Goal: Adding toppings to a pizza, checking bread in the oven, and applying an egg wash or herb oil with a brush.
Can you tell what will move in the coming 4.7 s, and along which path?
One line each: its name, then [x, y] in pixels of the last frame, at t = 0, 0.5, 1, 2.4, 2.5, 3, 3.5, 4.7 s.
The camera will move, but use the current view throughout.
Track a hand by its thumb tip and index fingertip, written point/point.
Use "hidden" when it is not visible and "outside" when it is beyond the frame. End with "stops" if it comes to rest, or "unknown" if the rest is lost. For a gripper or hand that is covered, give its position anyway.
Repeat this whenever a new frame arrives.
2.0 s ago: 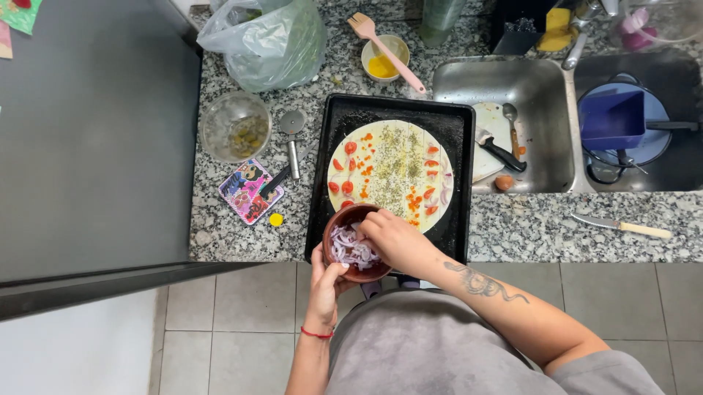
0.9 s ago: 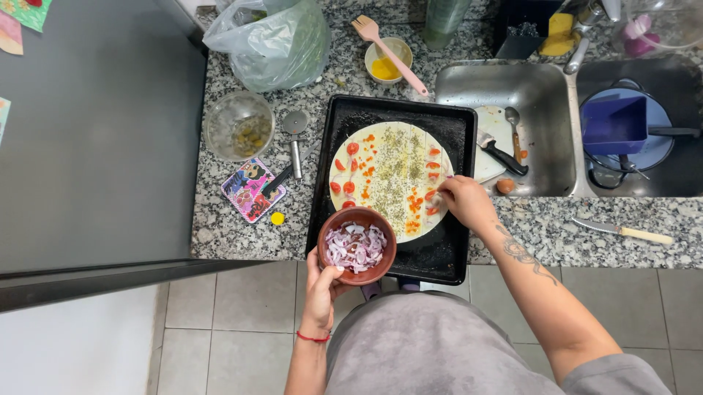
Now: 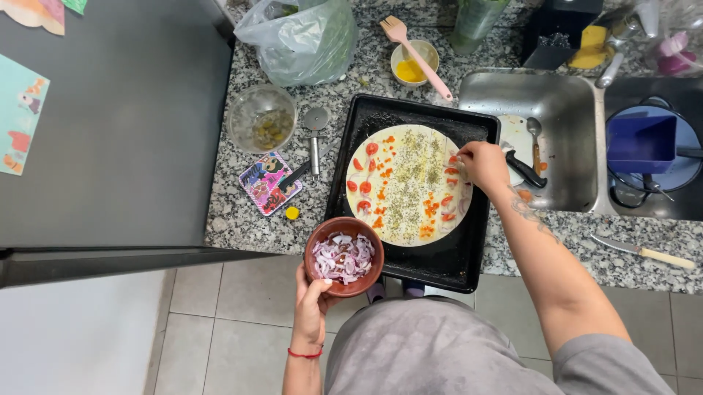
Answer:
brown bowl of sliced red onion: [344, 257] [363, 249] [462, 269] outside outside outside stops
left hand: [325, 280]/[319, 256] [342, 272]/[336, 247] [440, 281]/[442, 252] outside outside outside outside outside
right hand: [462, 156]/[461, 152] [483, 192]/[484, 187] [552, 260]/[547, 240] outside outside outside outside outside

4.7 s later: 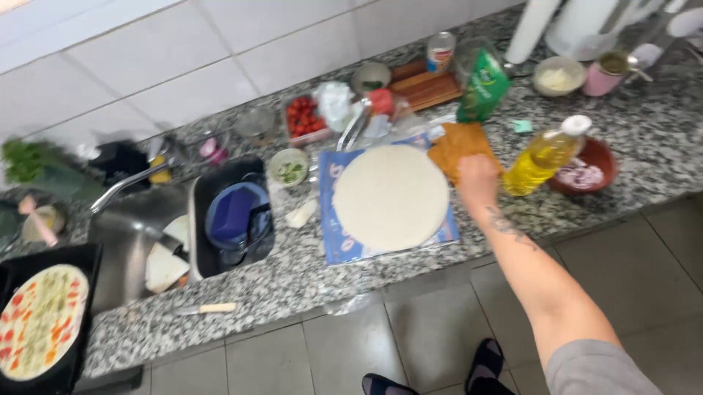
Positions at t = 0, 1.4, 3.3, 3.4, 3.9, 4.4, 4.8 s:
orange cloth: [464, 149] [646, 316] outside outside outside outside outside
black oven door: hidden outside [700, 247] stops
baking pan of bread slices: hidden [675, 168] outside outside outside [697, 132] outside
left hand: [341, 376]/[340, 367] [632, 299]/[629, 297] [678, 349]/[671, 338] outside outside outside outside
right hand: [457, 168]/[460, 167] outside outside outside outside outside outside

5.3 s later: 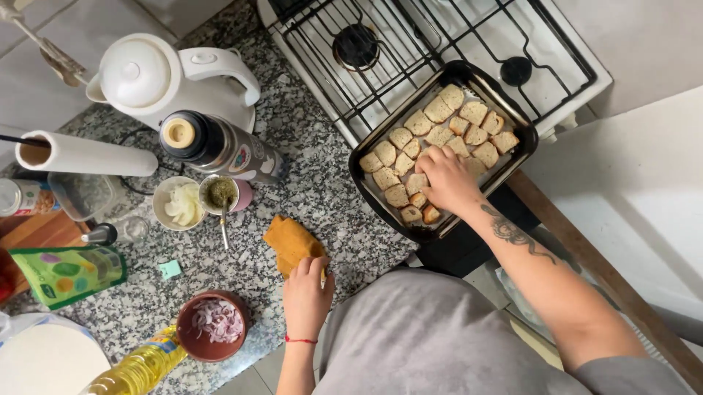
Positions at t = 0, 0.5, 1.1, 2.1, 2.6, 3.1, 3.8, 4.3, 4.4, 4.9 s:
orange cloth: [294, 245] [290, 249] [294, 247] [297, 247] [311, 235] [286, 257] stops
left hand: [331, 274]/[325, 261] [329, 274]/[328, 265] [328, 273]/[325, 266] [311, 254]/[284, 244] [312, 260]/[307, 248] outside/[204, 394] outside outside outside outside
right hand: [424, 189]/[422, 174] [431, 203]/[425, 187] [415, 184]/[406, 175] [428, 170]/[426, 160] [465, 174]/[467, 168] [288, 312]/[259, 285] outside outside outside outside

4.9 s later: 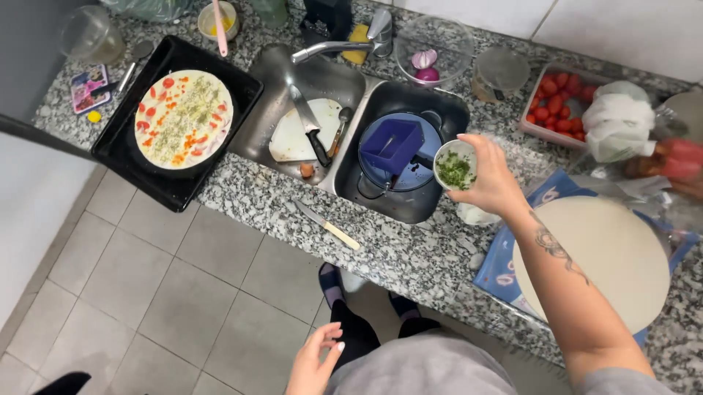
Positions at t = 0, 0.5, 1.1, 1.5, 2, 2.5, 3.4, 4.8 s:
small white bowl of chopped herbs: [456, 167] [476, 259] [578, 305] outside outside outside outside [481, 233]
left hand: [340, 346]/[336, 324] [450, 269]/[466, 225] [594, 311]/[597, 289] outside outside outside outside [475, 301]/[448, 234]
right hand: [451, 194]/[461, 136] [464, 292]/[522, 250] outside outside outside outside outside [505, 254]/[498, 238]

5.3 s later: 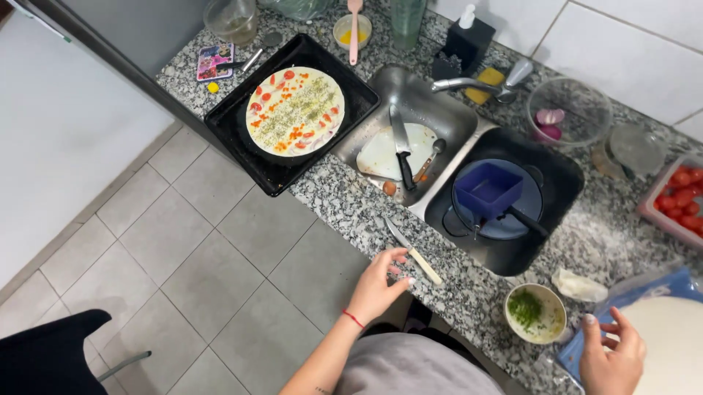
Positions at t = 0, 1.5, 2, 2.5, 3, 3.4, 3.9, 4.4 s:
pink silicone pastry brush: [354, 30] [447, 120] [265, 29] [200, 14] [240, 82] [245, 79] [236, 74] [227, 60]
small bowl of egg wash: [351, 32] [289, 6] [258, 57] [204, 59] [174, 50] [160, 36] [114, 27] [98, 23]
left hand: [414, 283]/[407, 249] [285, 21]/outside [244, 75]/[240, 3] [195, 80]/[177, 9] [175, 73]/[153, 12] [165, 60]/[144, 3] [135, 63]/[110, 11] [122, 58]/[96, 8]
right hand: [585, 319]/[611, 311] [433, 165]/[438, 166] [270, 10]/[275, 22] [194, 27]/[202, 34] [255, 84]/[249, 83] [256, 79]/[250, 77] [242, 75]/[242, 79] [233, 63]/[234, 68]

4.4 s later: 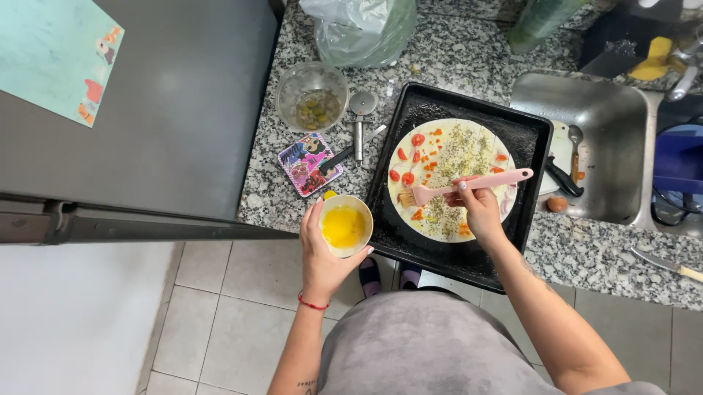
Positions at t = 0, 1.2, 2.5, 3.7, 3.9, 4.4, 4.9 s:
pink silicone pastry brush: [465, 185] [446, 175] [457, 165] [440, 175] [450, 177] [469, 148] [483, 150]
small bowl of egg wash: [344, 226] [389, 194] [353, 212] [384, 191] [377, 194] [365, 199] [362, 198]
left hand: [368, 249]/[317, 203] [407, 220]/[372, 166] [375, 232]/[330, 184] [402, 219]/[366, 164] [397, 218]/[360, 167] [386, 223]/[346, 172] [384, 226]/[343, 174]
right hand: [464, 183]/[455, 184] [437, 173]/[433, 175] [457, 155]/[446, 159] [433, 174]/[427, 177] [448, 171]/[439, 176] [465, 141]/[455, 144] [489, 143]/[479, 146]

